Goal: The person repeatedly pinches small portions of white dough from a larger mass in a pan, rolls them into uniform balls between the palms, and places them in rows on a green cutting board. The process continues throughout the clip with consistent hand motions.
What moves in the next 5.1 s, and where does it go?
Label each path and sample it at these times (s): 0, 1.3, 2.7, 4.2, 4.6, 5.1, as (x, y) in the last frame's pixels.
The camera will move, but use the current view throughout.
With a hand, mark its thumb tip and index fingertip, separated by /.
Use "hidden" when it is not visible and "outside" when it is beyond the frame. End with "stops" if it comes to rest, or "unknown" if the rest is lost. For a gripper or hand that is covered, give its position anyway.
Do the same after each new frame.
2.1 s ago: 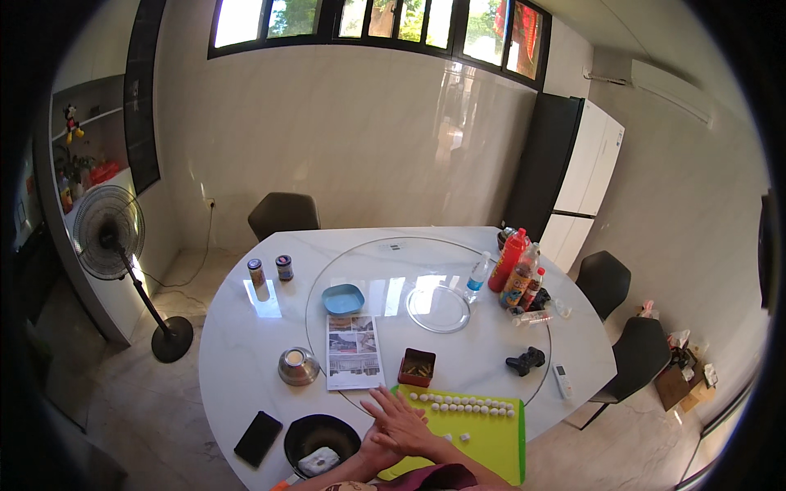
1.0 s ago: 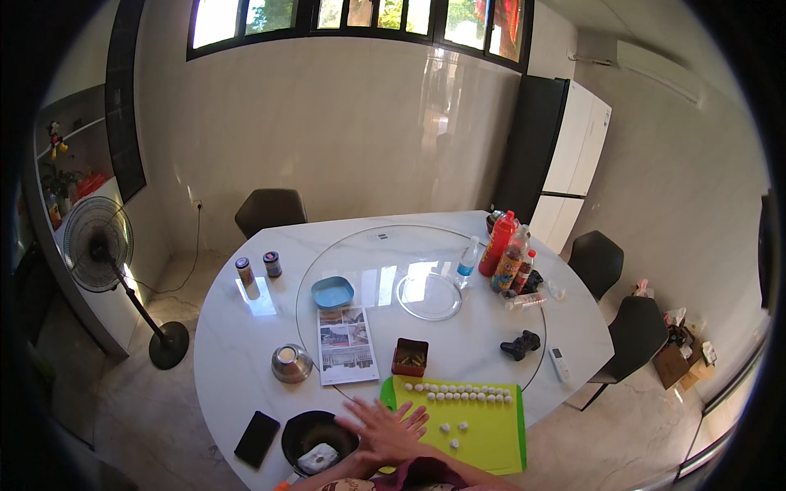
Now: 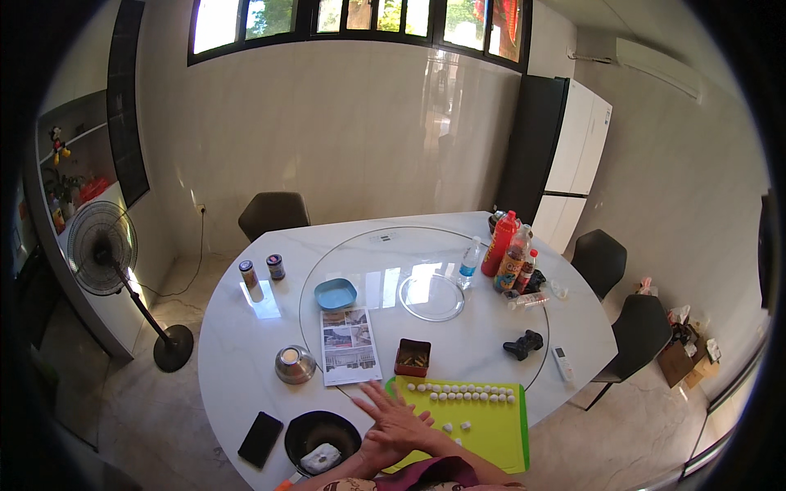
white dough ball: hidden hidden (404, 439) (396, 433) (430, 394) (429, 395)
white dough ball: hidden hidden (409, 425) (399, 422) (394, 425) (393, 427)
left hand: (380, 406)/(415, 402) (402, 425)/(415, 413) (391, 408)/(422, 406) (379, 410)/(409, 410) (376, 413)/(403, 413) (377, 415)/(402, 414)
right hand: (360, 435)/(353, 397) (381, 428)/(372, 394) (391, 413)/(386, 371) (399, 434)/(397, 426) (432, 396)/(434, 390) (426, 408)/(426, 401)

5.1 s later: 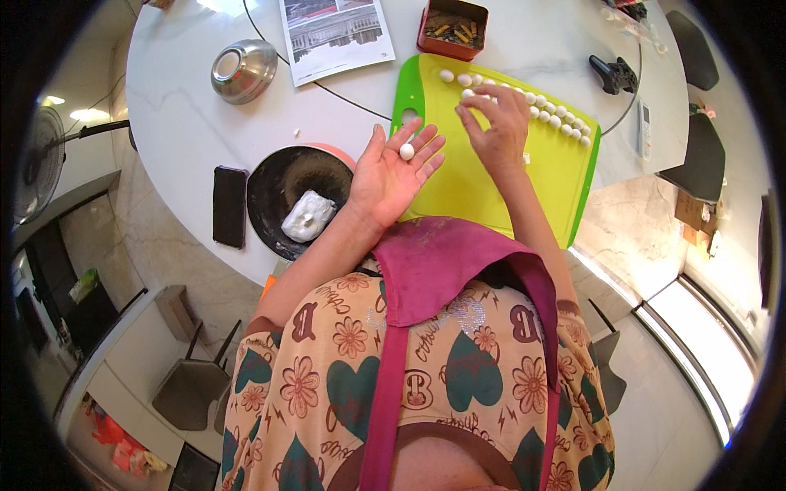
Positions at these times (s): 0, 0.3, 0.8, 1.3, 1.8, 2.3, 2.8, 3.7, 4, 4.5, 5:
white dough ball: (407, 151) (425, 127) (454, 93) (465, 93) stops
small white dough piece: (526, 158) (526, 158) (526, 158) (525, 163) (427, 181) (424, 175) (410, 158) hidden hidden hidden hidden
small white dough piece: (499, 156) (499, 156) (499, 156) (499, 156) (495, 149) (491, 144) (400, 191) hidden hidden hidden hidden
left hand: (378, 125)/(421, 121) (382, 126)/(423, 123) (388, 132)/(423, 133) (418, 150)/(434, 150) (419, 157)/(437, 161) (415, 155)/(429, 152) (391, 126)/(417, 141) (378, 114)/(446, 104) (375, 111)/(448, 98) (397, 126)/(452, 110) (405, 123)/(465, 123)
right hand: (461, 115)/(464, 105) (425, 161)/(419, 146) (461, 100)/(456, 89) (522, 165)/(524, 156) (467, 171)/(475, 154) (491, 143)/(492, 142) (409, 198)/(410, 179) (362, 195)/(341, 143) (365, 192)/(345, 132) (356, 218)/(334, 150) (350, 234)/(312, 175)

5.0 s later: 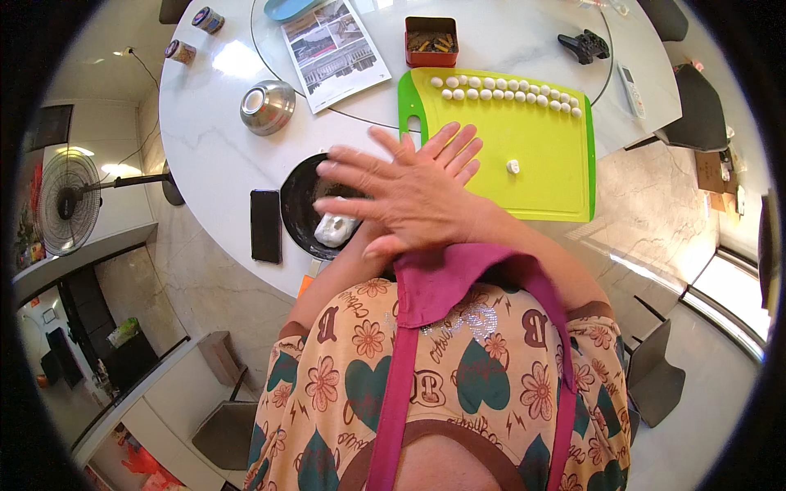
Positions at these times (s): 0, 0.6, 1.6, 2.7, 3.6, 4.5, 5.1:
left hand: (402, 130)/(456, 121) (386, 123)/(437, 109) (381, 118)/(447, 105) (373, 121)/(444, 110) (403, 133)/(454, 120) (381, 132)/(448, 118) (424, 134)/(467, 124)
right hand: (367, 231)/(327, 182) (368, 241)/(331, 183) (363, 236)/(323, 177) (363, 222)/(334, 157) (380, 196)/(354, 134) (360, 232)/(331, 169) (384, 169)/(361, 102)

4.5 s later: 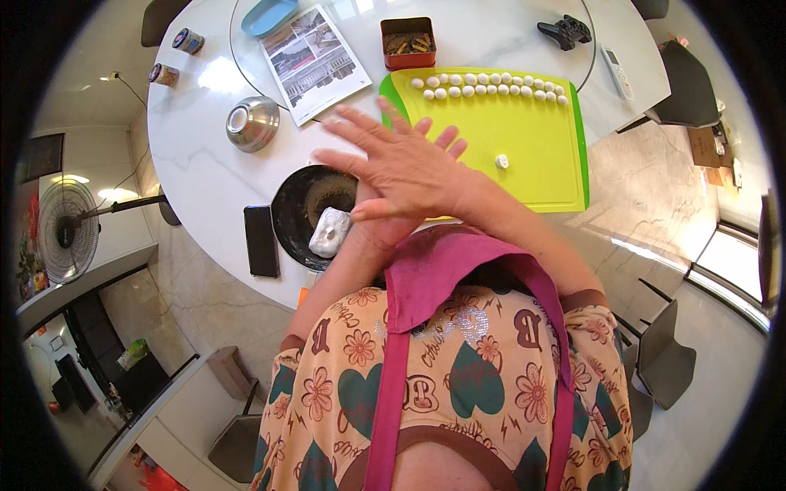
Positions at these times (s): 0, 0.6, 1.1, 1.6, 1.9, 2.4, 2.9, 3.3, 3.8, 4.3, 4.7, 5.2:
small white dough piece: hidden (423, 185) (415, 183) (408, 181) (404, 180) (440, 112) (429, 108) stops
small white dough piece: hidden hidden hidden hidden (411, 159) (391, 164) (386, 163) (413, 134) (442, 105) stops
small white dough piece: (502, 161) (502, 161) (502, 161) (502, 161) (502, 161) (502, 161) (502, 161) (502, 161) (502, 161) (502, 161) (481, 162) hidden
left hand: (359, 141)/(426, 120) (401, 139)/(444, 124) (360, 134)/(421, 115) (377, 138)/(430, 120) (371, 141)/(424, 130) (356, 150)/(398, 136) (355, 150)/(394, 136) (363, 149)/(401, 136) (378, 146)/(409, 141) (375, 149)/(403, 143) (399, 154)/(422, 154) (375, 137)/(420, 117)
right hand: (345, 244)/(311, 184) (362, 178)/(334, 114) (350, 273)/(305, 212) (364, 191)/(338, 150) (412, 180)/(401, 160) (442, 118)/(444, 104) (432, 113)/(434, 104) (399, 172)/(396, 159) (445, 110)/(448, 103) (484, 130)/(486, 122) (478, 175)/(479, 158) (368, 221)/(351, 157)

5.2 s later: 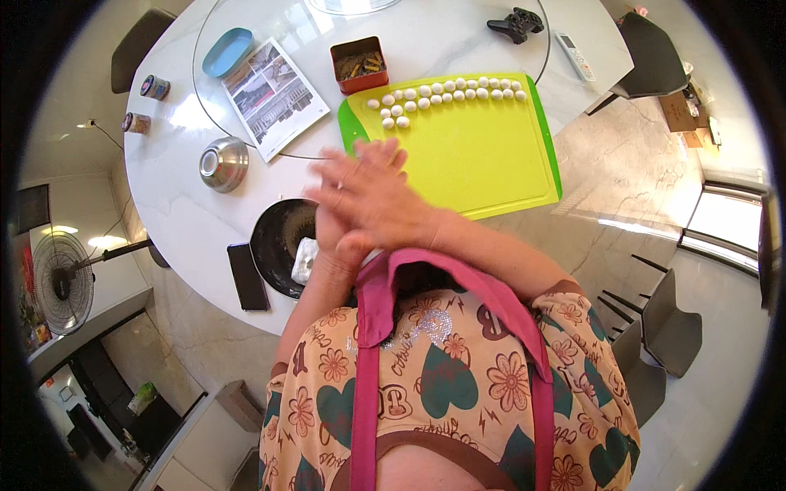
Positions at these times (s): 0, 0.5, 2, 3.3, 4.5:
left hand: (331, 165)/(373, 137) (326, 163)/(379, 136) (330, 169)/(358, 147) (348, 158)/(380, 132) (327, 178)/(369, 146)
right hand: (334, 245)/(311, 188) (311, 247)/(276, 206) (339, 191)/(311, 146) (333, 188)/(296, 126) (350, 286)/(304, 246)

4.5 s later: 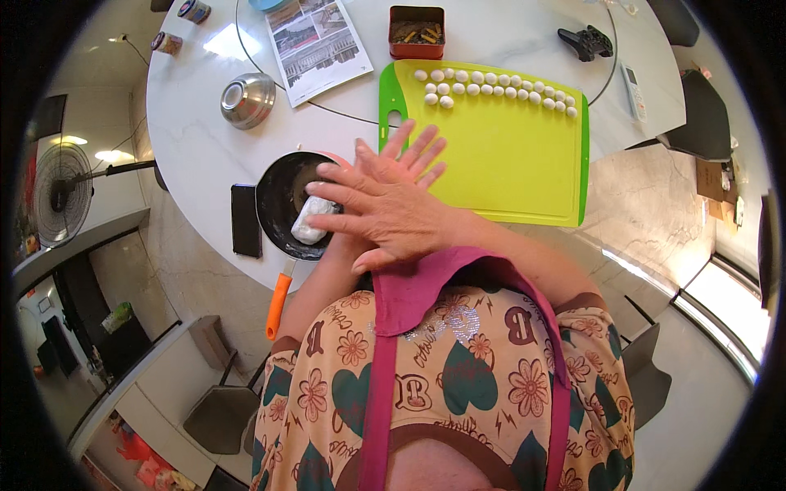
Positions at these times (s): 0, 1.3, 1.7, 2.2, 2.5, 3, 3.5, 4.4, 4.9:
small white dough piece: (446, 102) (446, 102) (444, 101) (399, 189) (402, 186) (409, 180) (416, 174) (440, 104) (337, 171)
left hand: (355, 141)/(409, 119) (371, 185)/(400, 173) (353, 173)/(382, 159) (390, 153)/(427, 147) (392, 140)/(440, 127) (387, 142)/(439, 128) (386, 146)/(437, 130) (306, 209)/(334, 184) (217, 274)/(223, 249)
right hand: (352, 265)/(313, 210) (464, 107)/(464, 96) (450, 103)/(446, 94) (421, 191)/(416, 179) (385, 214)/(363, 163) (360, 227)/(331, 172) (417, 156)/(403, 121) (448, 105)/(451, 98) (376, 157)/(361, 145)

